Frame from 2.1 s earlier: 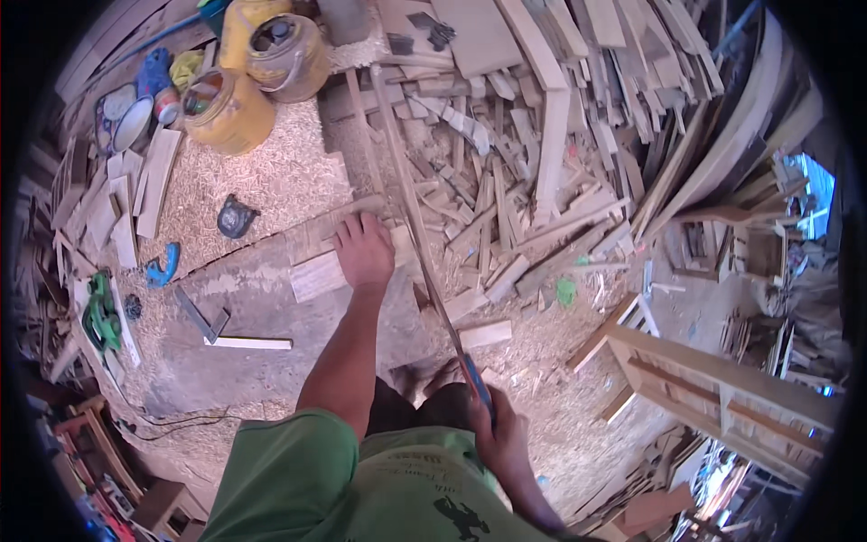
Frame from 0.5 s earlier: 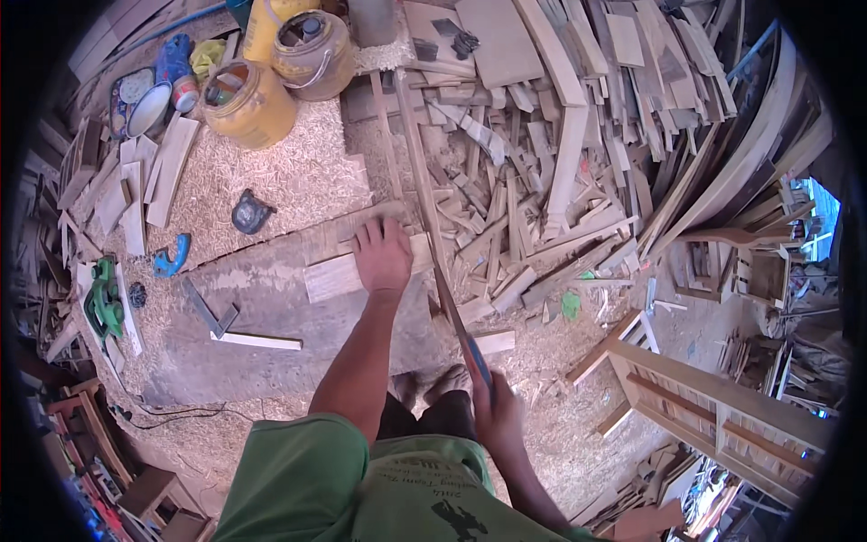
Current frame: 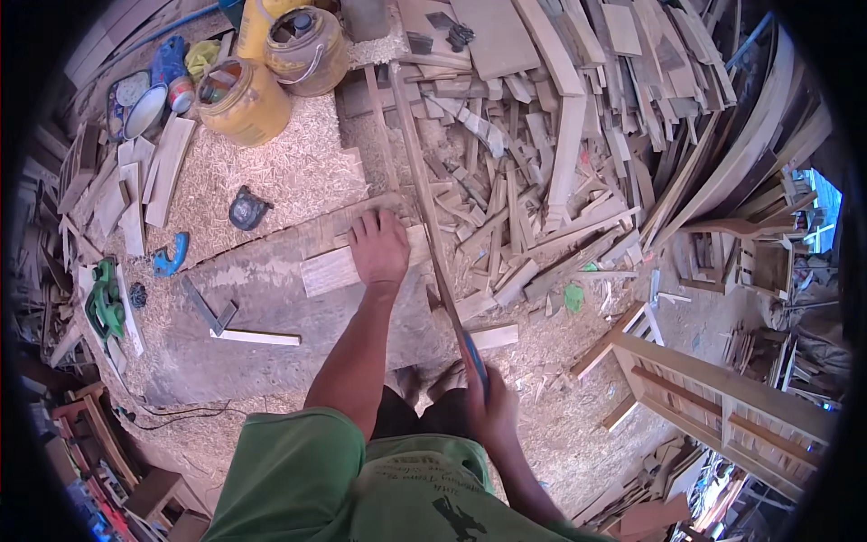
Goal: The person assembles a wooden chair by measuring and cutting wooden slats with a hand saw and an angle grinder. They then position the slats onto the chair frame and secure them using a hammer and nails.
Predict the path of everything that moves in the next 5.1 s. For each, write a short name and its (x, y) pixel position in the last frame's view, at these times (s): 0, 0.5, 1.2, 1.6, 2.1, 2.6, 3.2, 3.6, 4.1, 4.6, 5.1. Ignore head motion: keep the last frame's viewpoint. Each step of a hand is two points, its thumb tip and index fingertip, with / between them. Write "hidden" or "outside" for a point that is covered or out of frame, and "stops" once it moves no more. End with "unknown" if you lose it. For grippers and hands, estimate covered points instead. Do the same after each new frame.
hand saw with blue and orange handle: (452, 317) (453, 309) (443, 294) (440, 266) (437, 258) (440, 268) (444, 299) (449, 255) (454, 263) (460, 281) (459, 294)
left hand: (393, 222)/(384, 218) (395, 221)/(384, 218) (390, 223)/(379, 220) (395, 222)/(384, 219) (395, 220)/(384, 217) (394, 223)/(383, 221) (391, 224)/(380, 221) (394, 223)/(384, 222) (393, 223)/(381, 220) (391, 229)/(379, 225) (406, 236)/(380, 214)
right hand: (468, 365)/(472, 361) (461, 355)/(468, 346) (450, 335)/(456, 329) (447, 304)/(455, 305) (444, 300)/(454, 303) (449, 319)/(458, 316) (459, 346)/(466, 344) (445, 299)/(454, 300) (446, 311)/(453, 309) (443, 322)/(451, 318) (500, 385)/(514, 356)

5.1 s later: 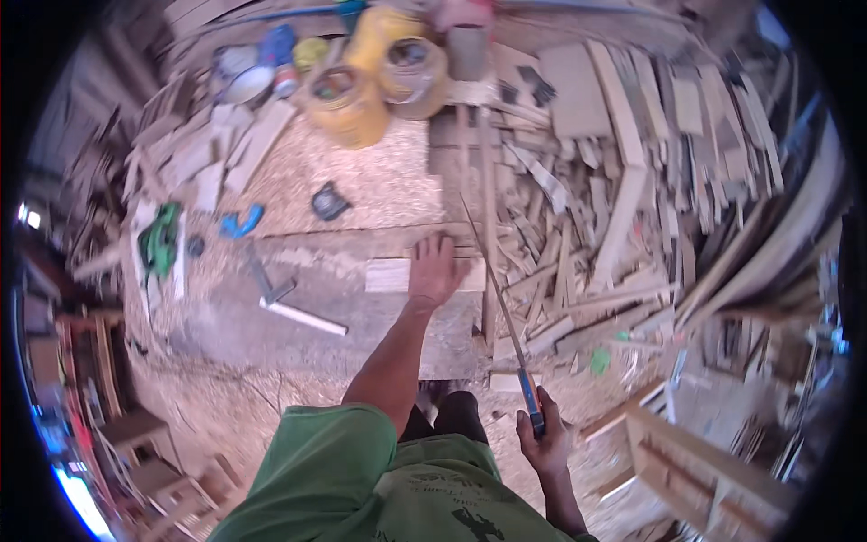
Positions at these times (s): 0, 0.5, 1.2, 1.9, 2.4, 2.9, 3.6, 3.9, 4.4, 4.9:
hand saw with blue and orange handle: (508, 322) (384, 314) (376, 416) (376, 416) (376, 416) (376, 416) hidden hidden hidden hidden
short flat wooden slat: (420, 275) (397, 373) (360, 507) outside (397, 540) (424, 532) outside outside (418, 532) (429, 530)
left hand: (468, 265)/(449, 241) (388, 412)/(361, 383) (339, 540)/(353, 524) outside outside outside outside stops
right hand: (520, 415)/(538, 392) (441, 346)/(431, 317) (382, 470)/(366, 451) outside outside outside outside outside outside outside

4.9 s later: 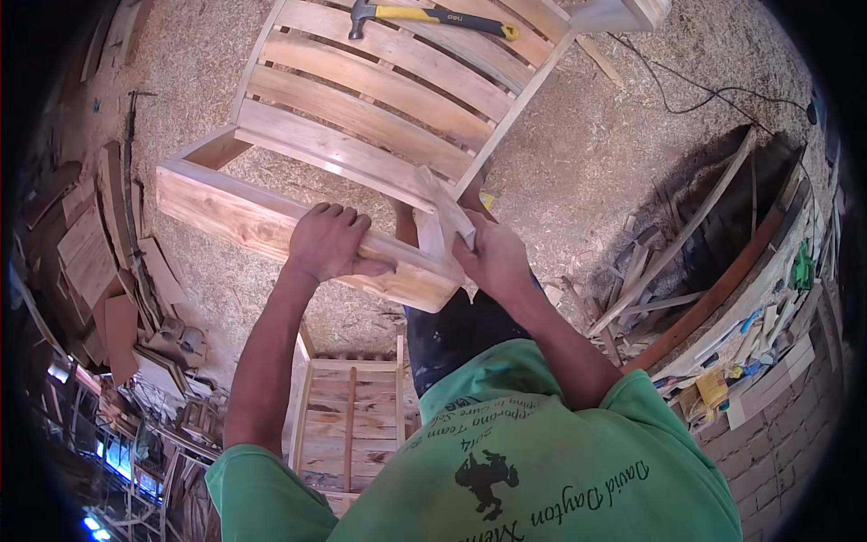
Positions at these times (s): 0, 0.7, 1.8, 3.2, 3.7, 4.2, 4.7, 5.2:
short flat wooden slat: (446, 213) (468, 190) (490, 211) (447, 128) stops
yellow and black claw hammer: (429, 16) (429, 16) (429, 16) (495, 221) (486, 229) (483, 224) (483, 209) (486, 213)
left hand: (387, 268)/(357, 228) (326, 272)/(325, 264) (399, 189)/(395, 190) (396, 188)/(394, 193) stops
right hand: (458, 242)/(465, 223) (490, 206)/(491, 201) (518, 230)/(516, 223) (486, 222)/(491, 237) (477, 232)/(487, 243) (476, 238)/(486, 225) (472, 223)/(480, 208) (476, 226)/(483, 210)

